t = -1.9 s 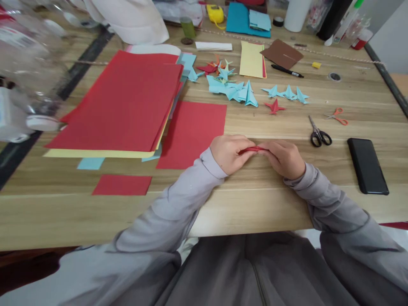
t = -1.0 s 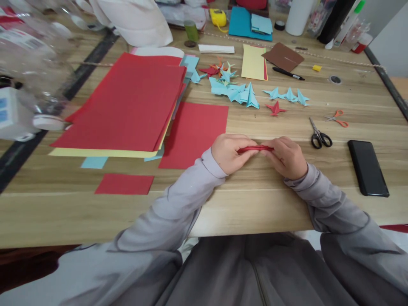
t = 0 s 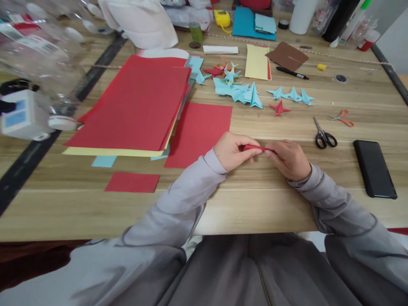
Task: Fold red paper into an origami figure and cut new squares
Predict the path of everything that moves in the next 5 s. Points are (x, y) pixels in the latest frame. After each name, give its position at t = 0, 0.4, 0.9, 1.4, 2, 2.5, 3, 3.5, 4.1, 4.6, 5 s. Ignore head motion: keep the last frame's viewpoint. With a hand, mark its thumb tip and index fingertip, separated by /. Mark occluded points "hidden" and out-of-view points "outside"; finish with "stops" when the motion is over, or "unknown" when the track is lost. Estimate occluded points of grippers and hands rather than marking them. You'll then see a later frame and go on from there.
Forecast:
left hand: (264, 152)/(263, 153) (264, 154)/(263, 152) (265, 140)/(262, 155) (263, 158)/(264, 149) (262, 152)/(262, 154) (268, 151)/(263, 152) (269, 150)/(264, 152) (270, 153)/(265, 153) (269, 145)/(259, 150) (264, 136)/(260, 147) (265, 139)/(261, 144)

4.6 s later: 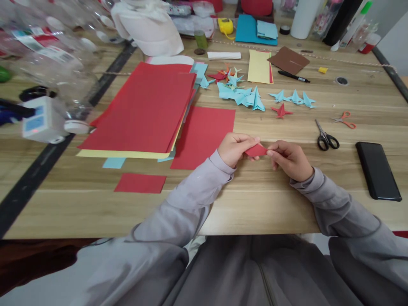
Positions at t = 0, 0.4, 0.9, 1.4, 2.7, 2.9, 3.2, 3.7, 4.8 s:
small folded red origami paper: (257, 150) (259, 151) (262, 147) (259, 154) (260, 153) (260, 153) (259, 153) (266, 154) (262, 153)
left hand: (266, 138)/(262, 149) (268, 141)/(263, 146) (262, 153)/(267, 139) (272, 155)/(267, 152) (270, 151)/(268, 147) (269, 152)/(267, 148) (269, 151)/(267, 148) (269, 151)/(267, 152) (267, 147)/(264, 149)
right hand: (266, 152)/(268, 157) (267, 151)/(265, 154) (273, 144)/(272, 154) (267, 151)/(269, 163) stops

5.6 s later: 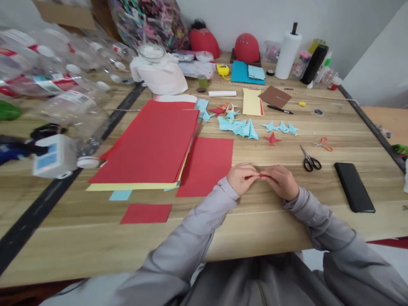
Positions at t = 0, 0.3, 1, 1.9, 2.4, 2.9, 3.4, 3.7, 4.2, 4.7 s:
small folded red origami paper: (261, 176) (261, 175) (268, 173) (268, 170) (266, 172) (265, 176) (268, 173) (269, 174) (268, 175) (269, 178)
left hand: (261, 176)/(261, 178) (261, 176)/(261, 182) (266, 178)/(267, 175) (272, 171)/(272, 174) (269, 173)/(270, 172) (267, 175)/(267, 176) (266, 174)/(266, 174) (266, 177)/(268, 176) (264, 175)/(266, 176) (266, 177)/(266, 179)
right hand: (262, 178)/(260, 175) (264, 177)/(260, 178) (269, 174)/(267, 174) (271, 169)/(271, 172) (271, 172)/(269, 173) (269, 176)/(267, 179) (270, 175)/(268, 176) (270, 176)/(267, 177) (269, 176)/(267, 177) (269, 177)/(269, 182)

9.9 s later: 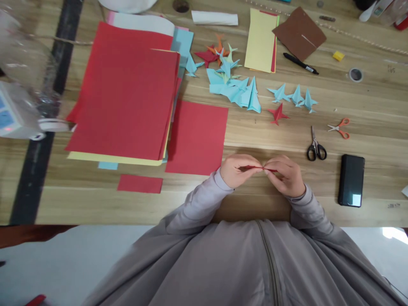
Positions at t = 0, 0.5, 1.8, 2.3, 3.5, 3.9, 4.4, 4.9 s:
small folded red origami paper: (259, 167) (262, 167) (263, 164) (261, 156) (266, 158) stops
left hand: (264, 170)/(264, 171) (263, 167)/(257, 168) (266, 173)/(267, 159) (258, 167)/(258, 149) (261, 169)/(261, 163) (261, 168)/(260, 163) (260, 165)/(259, 164) (261, 168)/(261, 161)
right hand: (267, 171)/(263, 171) (268, 170)/(264, 170) (274, 162)/(275, 160) (265, 165)/(264, 147) (261, 167)/(261, 161) (261, 169)/(261, 162) (264, 165)/(262, 150) (264, 164)/(260, 157)

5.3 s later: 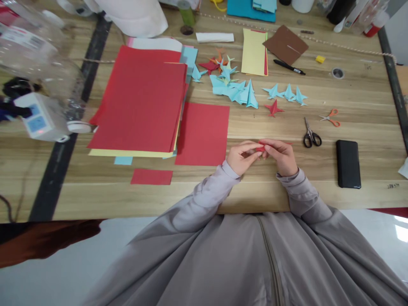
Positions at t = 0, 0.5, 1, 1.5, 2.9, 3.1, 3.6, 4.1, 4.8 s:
left hand: (264, 154)/(265, 147) (265, 154)/(264, 148) (265, 155)/(265, 149) (262, 154)/(260, 152) (264, 156)/(260, 154) (264, 156)/(260, 154) (263, 154)/(258, 153) (262, 154)/(257, 153) (259, 149)/(252, 150)
right hand: (264, 147)/(259, 141) (263, 149)/(259, 142) (264, 148)/(259, 141) (260, 151)/(255, 142) (260, 154)/(256, 149) (260, 154)/(255, 149) (261, 154)/(257, 147) (261, 152)/(257, 147) (261, 151)/(259, 145)

